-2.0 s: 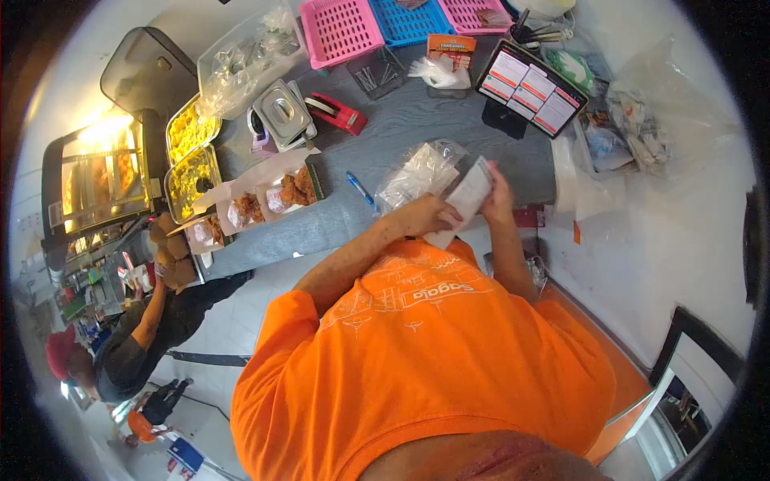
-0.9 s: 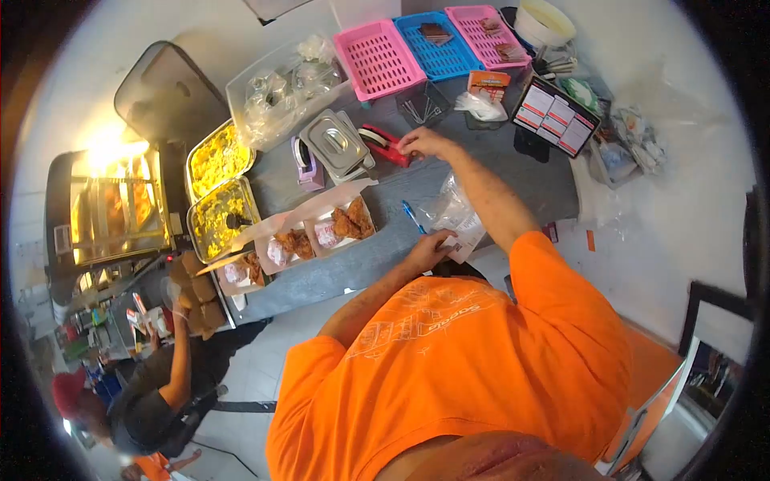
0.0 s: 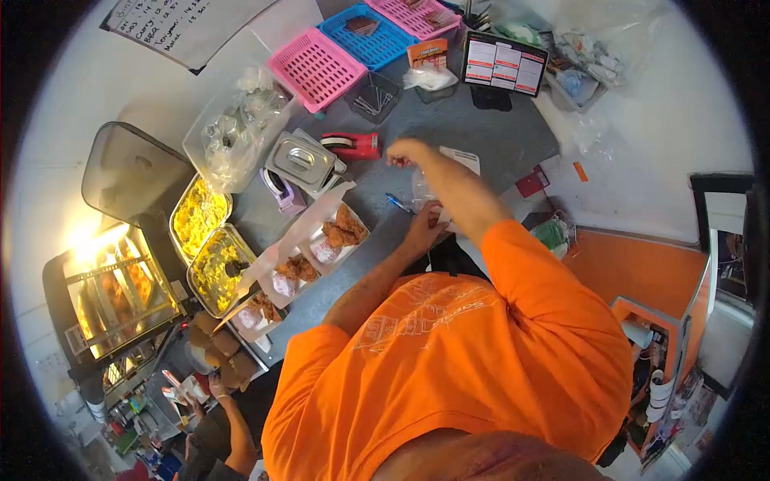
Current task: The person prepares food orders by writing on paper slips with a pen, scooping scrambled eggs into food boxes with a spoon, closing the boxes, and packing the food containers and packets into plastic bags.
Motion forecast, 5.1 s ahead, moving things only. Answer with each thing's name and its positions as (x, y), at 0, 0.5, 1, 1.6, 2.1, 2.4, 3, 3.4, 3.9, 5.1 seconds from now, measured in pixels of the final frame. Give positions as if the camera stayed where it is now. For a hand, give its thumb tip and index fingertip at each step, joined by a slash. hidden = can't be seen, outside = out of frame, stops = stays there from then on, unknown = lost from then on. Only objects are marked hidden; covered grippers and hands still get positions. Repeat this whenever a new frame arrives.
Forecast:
clear plastic bag with packed food: (428, 188) (442, 180) (489, 170) (724, 309) hidden hidden hidden hidden hidden hidden
long white receipt: (460, 168) (462, 188) (493, 191) (718, 321) hidden hidden hidden hidden hidden hidden
blue pen: (399, 203) (399, 203) (399, 203) (399, 203) (399, 203) (399, 203) (399, 203) (419, 187) (473, 181) (446, 187)
small white order slip: hidden hidden hidden hidden hidden hidden (258, 338) (262, 332) (426, 230) (419, 178)
left hand: (447, 224)/(444, 204) (446, 227)/(441, 207) (477, 164)/(481, 165) (711, 333)/(730, 307) (571, 289)/(567, 269) (522, 289)/(508, 271) (266, 343)/(258, 348) (268, 339)/(265, 339) (431, 251)/(408, 238) (434, 195)/(416, 181)
right hand: (381, 158)/(385, 161) (464, 227)/(465, 235) (483, 227)/(491, 226) (710, 328)/(711, 327) (722, 301)/(724, 301) (697, 259)/(704, 249) (410, 203)/(419, 199) (405, 188)/(402, 191) (468, 176)/(454, 180) (436, 180)/(438, 182)

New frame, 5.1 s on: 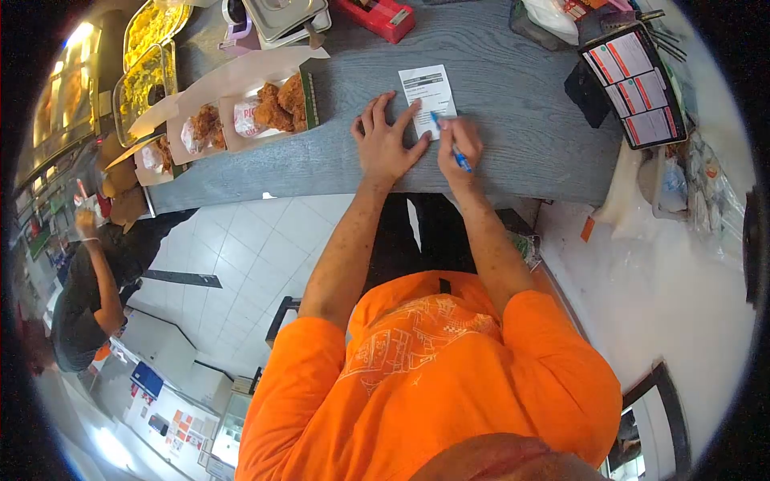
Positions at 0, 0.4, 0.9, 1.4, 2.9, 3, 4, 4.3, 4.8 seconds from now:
blue pen: (451, 141) (456, 142) (474, 144) (436, 117) stops
bunch of green sauce packets: hidden hidden hidden hidden (126, 55) (145, 151) (237, 125) (215, 128) (236, 164)
left hand: (427, 138)/(418, 104) (428, 139)/(419, 105) (429, 138)/(417, 106) (412, 148)/(406, 118) (125, 166)/(158, 125) (124, 168)/(152, 134) (133, 166)/(132, 168) (104, 182)/(103, 184) (146, 180)/(133, 168)
right hand: (445, 123)/(445, 128) (456, 125)/(454, 127) (470, 124)/(464, 130) (419, 90)/(449, 86) (144, 48)/(143, 31) (171, 156)/(152, 146) (239, 126)/(247, 107) (213, 133)/(222, 114) (235, 166)/(247, 153)

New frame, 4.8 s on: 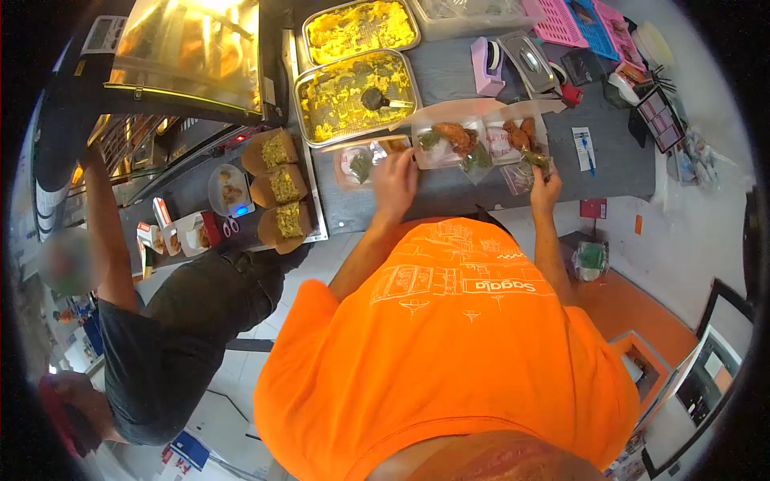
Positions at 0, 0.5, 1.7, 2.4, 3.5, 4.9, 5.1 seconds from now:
bunch of green sauce packets: (529, 166) (539, 157) outside hidden hidden hidden hidden
black serving spoon: (377, 100) (377, 100) (377, 100) (365, 98) (328, 34) (374, 144) (346, 30)
left hand: (417, 168)/(409, 149) (386, 177)/(384, 170) (495, 4)/outside (303, 98)/(292, 96) (310, 59)/(308, 56) (288, 94)/(286, 88) (298, 57)/(292, 55)
right hand: (537, 166)/(539, 160) (544, 156)/(543, 152) outside (390, 104)/(384, 97) (329, 29)/(331, 32) (396, 147)/(392, 144) (364, 32)/(360, 36)

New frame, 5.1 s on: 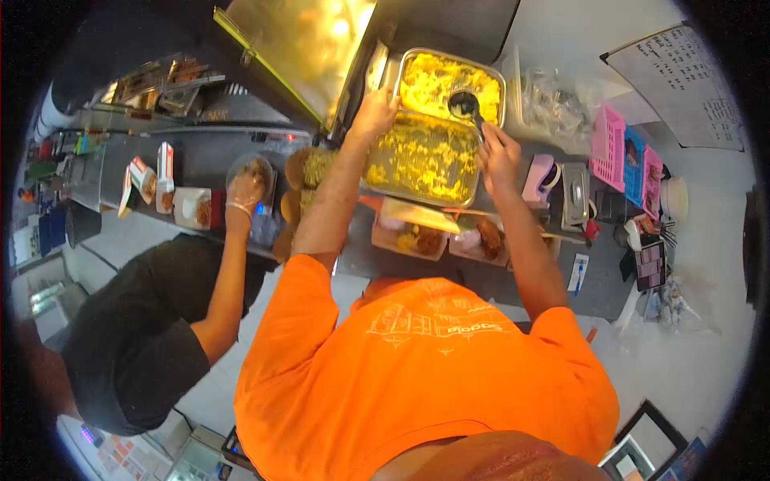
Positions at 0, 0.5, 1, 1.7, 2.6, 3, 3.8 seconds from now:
black serving spoon: (466, 107) (422, 65) (445, 81) (502, 249) (454, 68) (429, 78) (427, 82)
right hand: (486, 127)/(478, 125) (421, 83)/(422, 83) (452, 83)/(457, 90) (496, 274)/(499, 264) (440, 77)/(440, 82) (432, 73)/(429, 73) (434, 73)/(431, 74)

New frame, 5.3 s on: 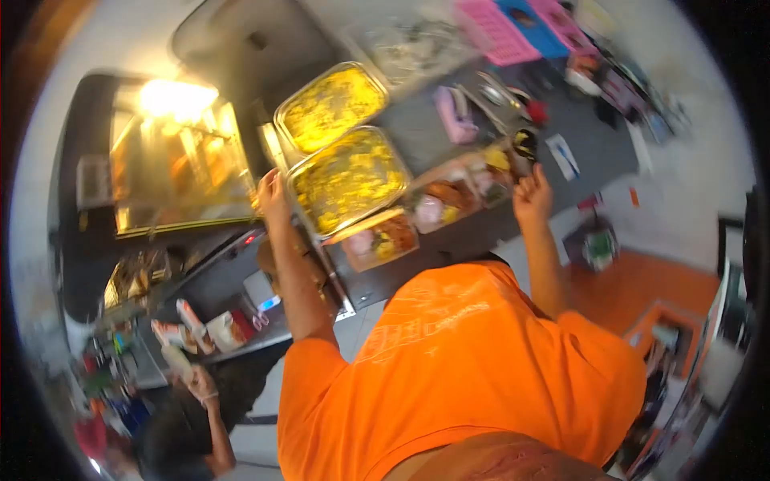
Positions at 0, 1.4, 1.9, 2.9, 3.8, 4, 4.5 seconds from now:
black serving spoon: (526, 146) (428, 113) (447, 197) (339, 111) stops
white and yellow chicken meal box: (493, 172) (493, 172) (493, 172) (493, 172) (523, 164) (531, 172) (535, 180)
left hand: (278, 174)/(276, 170) (292, 187)/(281, 181) (392, 254)/(371, 248) (359, 249)/(348, 243) (525, 176)/(503, 165) (530, 184)/(514, 176) (516, 192)/(510, 192)
right hand: (540, 165)/(539, 183) (449, 128)/(462, 138) (476, 221)/(470, 212) (510, 141)/(494, 116) (546, 161)/(545, 152) (549, 161)/(544, 154) (555, 160)/(547, 159)

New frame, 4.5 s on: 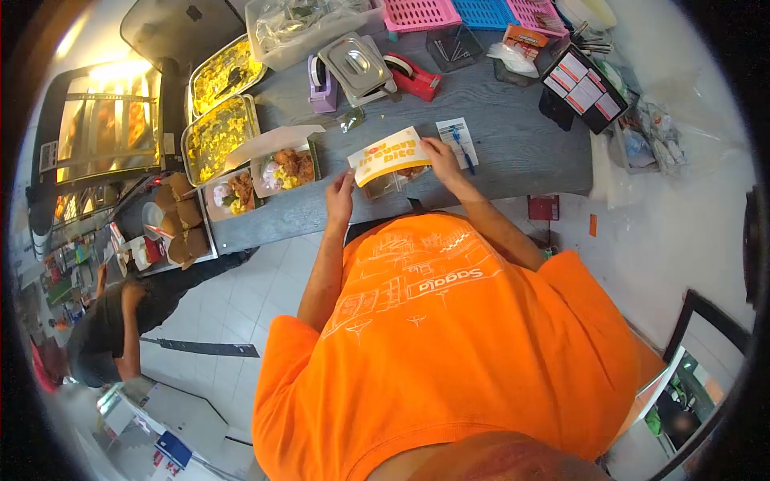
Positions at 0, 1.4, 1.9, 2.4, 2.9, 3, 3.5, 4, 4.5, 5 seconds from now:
white and yellow chicken meal box: (390, 162) (395, 168) (397, 158) (403, 155) (520, 142) stops
white and yellow chicken meal box: (285, 170) (285, 170) (285, 170) (285, 170) (285, 170) (285, 170) (303, 167) (342, 160) (346, 165) (347, 167)
left hand: (349, 172)/(354, 172) (394, 198)/(402, 174) (393, 188)/(389, 152) (402, 184)/(389, 146) (307, 189)/(311, 183) (277, 202)/(281, 196) (269, 191)/(281, 182) (310, 175)/(296, 163) (297, 177)/(307, 177) (316, 184)/(311, 165)
right hand: (422, 143)/(420, 141) (422, 76)/(424, 81) (445, 92)/(446, 94) (410, 171)/(417, 176) (536, 144)/(533, 139) (534, 133)/(545, 132) (314, 168)/(300, 161) (358, 168)/(362, 160) (376, 146)/(375, 148) (371, 164)/(370, 157)

